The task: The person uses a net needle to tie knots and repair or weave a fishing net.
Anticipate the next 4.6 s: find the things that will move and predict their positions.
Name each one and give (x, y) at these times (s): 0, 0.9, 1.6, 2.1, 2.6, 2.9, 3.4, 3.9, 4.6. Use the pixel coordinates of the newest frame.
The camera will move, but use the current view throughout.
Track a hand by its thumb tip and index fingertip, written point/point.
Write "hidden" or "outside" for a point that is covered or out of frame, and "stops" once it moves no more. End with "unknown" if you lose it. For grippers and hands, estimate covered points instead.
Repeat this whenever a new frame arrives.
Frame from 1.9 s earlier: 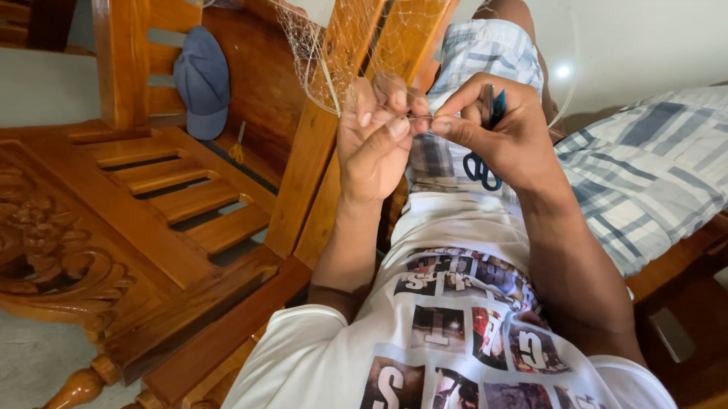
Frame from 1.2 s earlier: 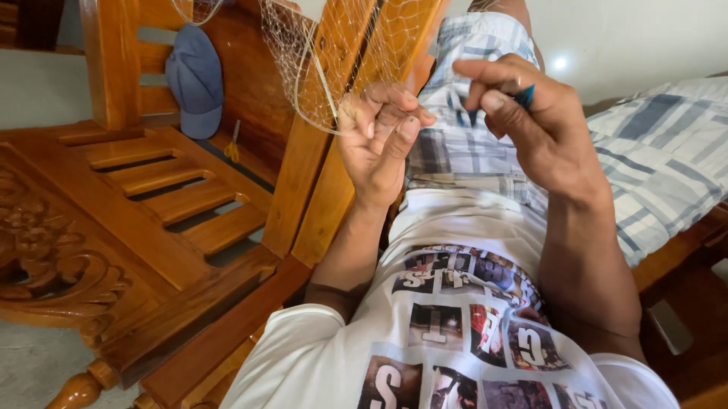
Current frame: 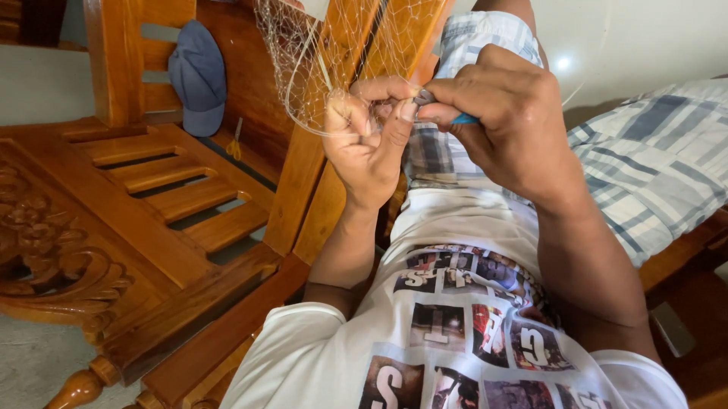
blue net needle: (457, 117) hidden hidden (469, 109) (490, 100) (534, 109) (523, 144) (573, 90) (469, 145)
clear nylon fishing net with edge line: (324, 68) (293, 58) (305, 50) (326, 70) (336, 64) (333, 60) (323, 71) (330, 57) (357, 76)
left hand: (410, 112)/(367, 127) (356, 106)/(332, 112) (379, 92)/(354, 107) (404, 76)/(386, 108) (468, 134)/(413, 122) (458, 136)/(407, 105) (450, 172)/(405, 119) (445, 132)/(394, 103) (488, 153)/(437, 130)
right hand: (419, 113)/(426, 100) (570, 187)/(551, 186) (437, 204)/(430, 182) (414, 113)/(419, 86) (509, 93)/(445, 37) (612, 86)/(526, 52) (526, 112)/(487, 112) (669, 73)/(578, 52) (576, 100)/(494, 87)

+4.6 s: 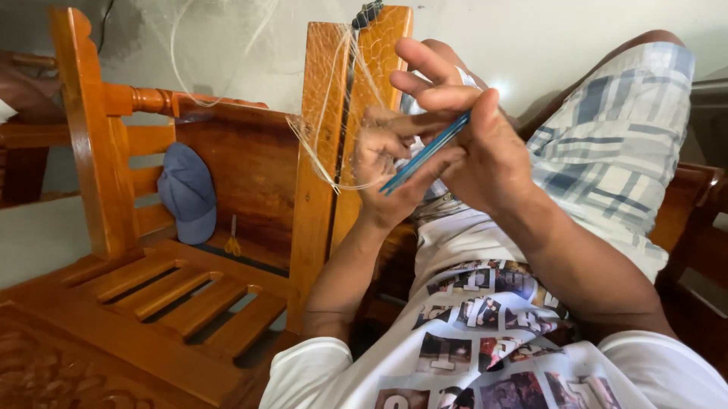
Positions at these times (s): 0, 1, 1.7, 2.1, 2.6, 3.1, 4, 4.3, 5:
blue net needle: (428, 152) (478, 133) (459, 160) (478, 149) (429, 174) (416, 131) (400, 139) (404, 142) (387, 140)
clear nylon fishing net with edge line: (330, 131) (284, 131) (274, 124) (273, 124) (278, 130) (261, 140) (270, 149) (270, 145) (280, 143)
left hand: (453, 157)/(405, 152) (384, 171)/(341, 152) (357, 170)/(323, 149) (353, 166)/(318, 148) (368, 173)/(326, 163) (340, 175)/(310, 175) (349, 177)/(312, 191) (348, 175)/(313, 193) (366, 183)/(330, 196)
right hand: (491, 96)/(428, 105) (522, 153)/(478, 128) (397, 150)/(406, 146) (410, 134)/(419, 132) (378, 179)/(370, 154) (368, 148)/(365, 141) (352, 157)/(354, 147) (354, 159)/(355, 151) (369, 140)/(363, 126)

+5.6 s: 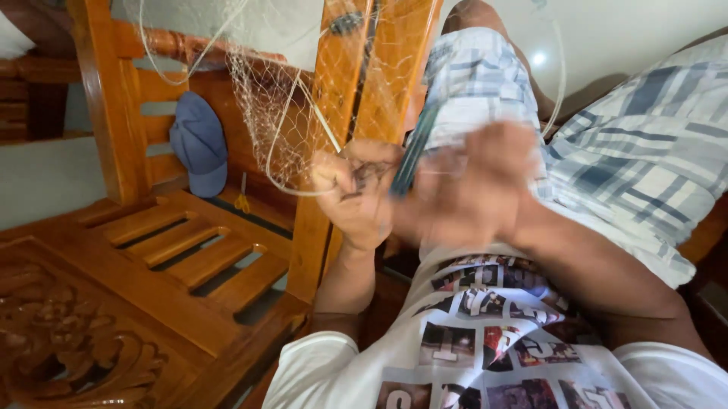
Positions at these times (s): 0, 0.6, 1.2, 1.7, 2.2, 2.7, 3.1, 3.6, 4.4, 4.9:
blue net needle: (414, 150) (533, 202) (435, 143) (430, 150) (435, 146) (576, 183) (469, 184) (483, 224) (462, 173) (448, 139)
left hand: (387, 171)/(352, 179) (390, 166)/(334, 171) (382, 167)/(334, 170) (388, 167)/(339, 170) (386, 165)/(338, 171) (387, 155)/(342, 178) (403, 167)/(355, 176) (410, 172)/(365, 175) (404, 175)/(355, 168) (393, 166)/(353, 165)
right hand: (381, 179)/(379, 203) (535, 212)/(559, 203) (431, 151)/(427, 134) (421, 155)/(425, 141) (426, 148)/(424, 137) (607, 207)/(595, 172) (451, 147)/(455, 149) (441, 182)/(435, 176) (399, 334)/(392, 270) (424, 139)/(436, 141)

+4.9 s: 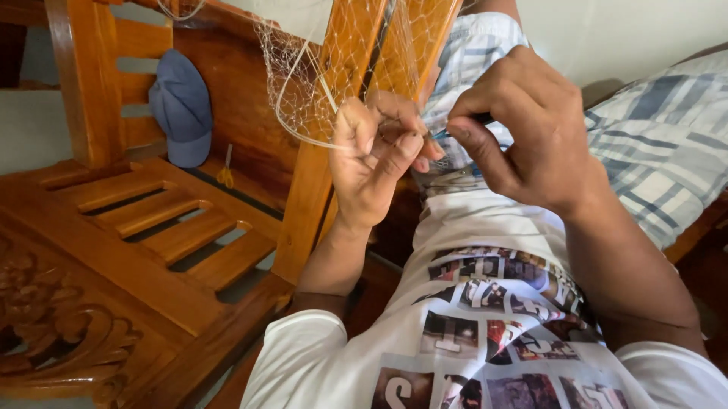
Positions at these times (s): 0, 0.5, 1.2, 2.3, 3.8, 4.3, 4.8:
blue net needle: (475, 120) (475, 110) (618, 89) (503, 115) (498, 122) (488, 122) (555, 148)
clear nylon fishing net with edge line: (312, 80) (316, 76) (323, 73) (310, 84) (316, 74) (314, 60) (312, 78)
left hand: (414, 144)/(370, 139) (417, 144)/(377, 139) (425, 156)/(392, 153) (420, 149)/(373, 158) (407, 146)/(371, 135) (395, 143)/(373, 107) (417, 151)/(409, 101)
right hand: (449, 119)/(462, 122) (466, 102)/(473, 92) (662, 103)/(651, 84) (453, 131)/(457, 106) (438, 146)/(446, 146) (433, 143)/(440, 145) (594, 131)/(555, 119)

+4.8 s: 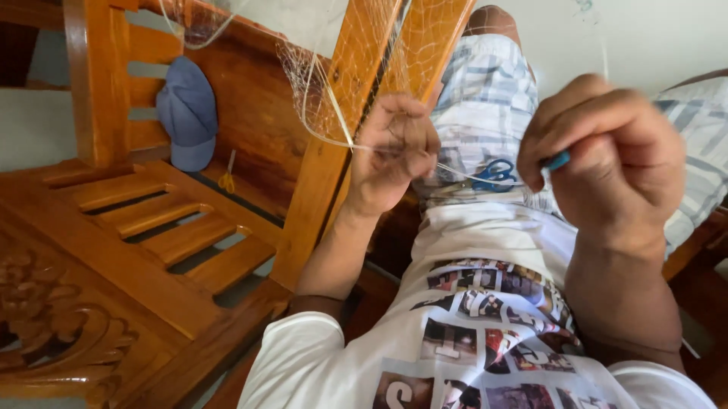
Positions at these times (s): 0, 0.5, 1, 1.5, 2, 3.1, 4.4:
blue net needle: (557, 161) (533, 252) (565, 187) (536, 131) (516, 123) (656, 127) (593, 145)
left hand: (425, 161)/(420, 114) (412, 141)/(421, 126) (412, 147)/(426, 114) (385, 141)/(401, 104) (409, 146)/(412, 102) (441, 152)/(438, 135) (413, 131)/(410, 122)
right hand: (594, 146)/(558, 135) (537, 259)/(536, 254) (513, 220)/(523, 201) (496, 135)/(495, 142) (453, 140)/(467, 122) (647, 122)/(579, 143) (615, 172)/(571, 144)

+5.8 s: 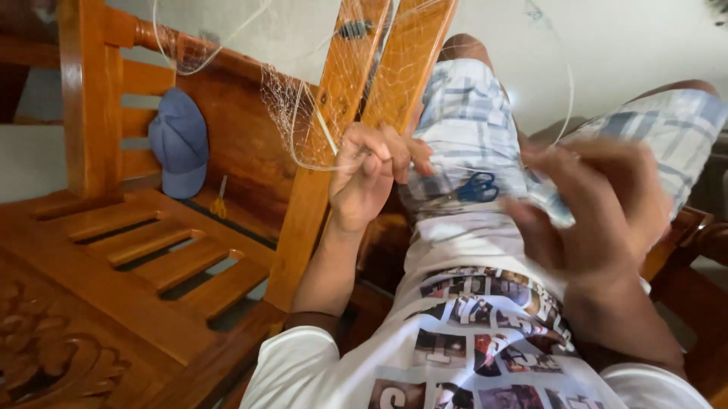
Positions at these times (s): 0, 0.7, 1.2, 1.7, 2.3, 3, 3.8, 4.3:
blue net needle: hidden (446, 136) (446, 138) (444, 196) (496, 228) (531, 218) (452, 170) (404, 141)
clear nylon fishing net with edge line: (313, 114) (314, 117) (310, 123) (304, 124) (282, 142) (272, 149) (283, 137) (283, 135)
left hand: (375, 163)/(383, 155) (413, 230)/(375, 159) (419, 239)/(388, 166) (414, 189)/(387, 164) (362, 183)/(341, 171) (377, 177)/(339, 170) (364, 151)/(369, 157) (360, 151)/(372, 153)
right hand: (510, 197)/(542, 166) (431, 141)/(425, 130) (424, 146)/(431, 138) (450, 205)/(444, 188) (464, 231)/(454, 212) (502, 234)/(482, 219) (440, 144)/(428, 126) (395, 146)/(399, 134)

